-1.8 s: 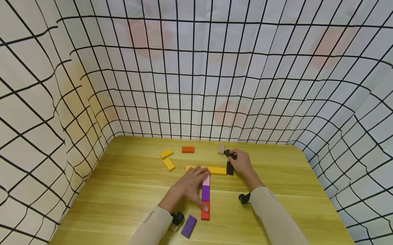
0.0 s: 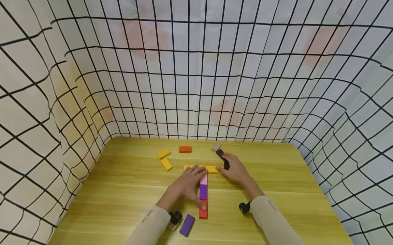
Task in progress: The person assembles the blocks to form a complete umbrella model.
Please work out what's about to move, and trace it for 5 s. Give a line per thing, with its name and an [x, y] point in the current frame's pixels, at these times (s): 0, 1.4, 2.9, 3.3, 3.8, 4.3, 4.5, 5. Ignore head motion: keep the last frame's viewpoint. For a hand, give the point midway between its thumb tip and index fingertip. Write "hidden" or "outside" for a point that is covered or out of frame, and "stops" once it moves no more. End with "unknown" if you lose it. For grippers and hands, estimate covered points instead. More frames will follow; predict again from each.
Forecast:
gray-beige block: [216, 147] [214, 148] [208, 148] stops
right hand: [222, 161] [215, 153] [212, 155] [213, 156] [213, 157] [214, 157] [214, 157] [217, 158]

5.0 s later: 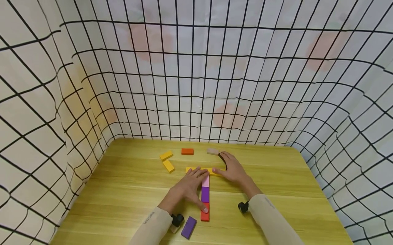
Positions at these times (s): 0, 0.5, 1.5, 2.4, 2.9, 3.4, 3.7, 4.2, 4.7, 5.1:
short yellow block: [168, 166] [168, 166] [168, 166] [168, 166] [169, 165] [173, 164] [176, 164] [181, 166] stops

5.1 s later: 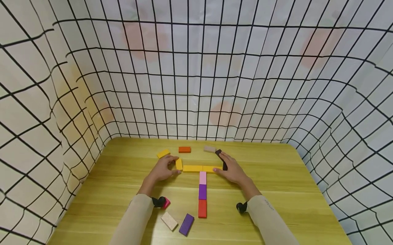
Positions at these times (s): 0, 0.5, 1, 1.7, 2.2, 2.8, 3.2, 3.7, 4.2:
short yellow block: [164, 154] [164, 154] [164, 154] [164, 154] [164, 154] [171, 154] [175, 153] [180, 152] [181, 152]
left hand: [182, 164] [183, 164] [183, 164] [169, 152] [167, 155] [173, 154] [178, 153] [183, 152] [185, 154]

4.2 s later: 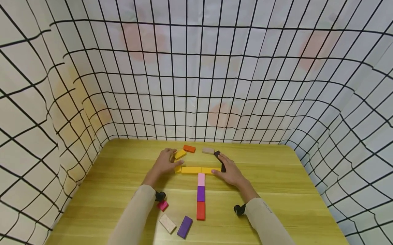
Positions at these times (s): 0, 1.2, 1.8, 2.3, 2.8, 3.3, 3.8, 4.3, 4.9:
left hand: [183, 155] [189, 163] [188, 163] [188, 163] [191, 159] [196, 156] [200, 155] stops

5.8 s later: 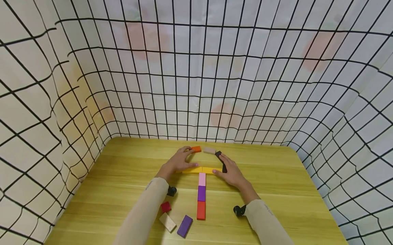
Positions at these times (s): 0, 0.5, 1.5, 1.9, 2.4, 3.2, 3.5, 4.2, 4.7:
left hand: [199, 157] [200, 158] [196, 158] [190, 159] [190, 159] [184, 157] [184, 157] [204, 161] [206, 163]

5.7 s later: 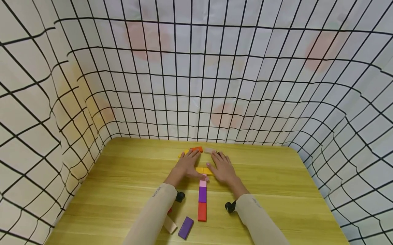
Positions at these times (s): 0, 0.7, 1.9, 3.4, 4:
right hand: [212, 158] [213, 158] [224, 162] [228, 164] [222, 175]

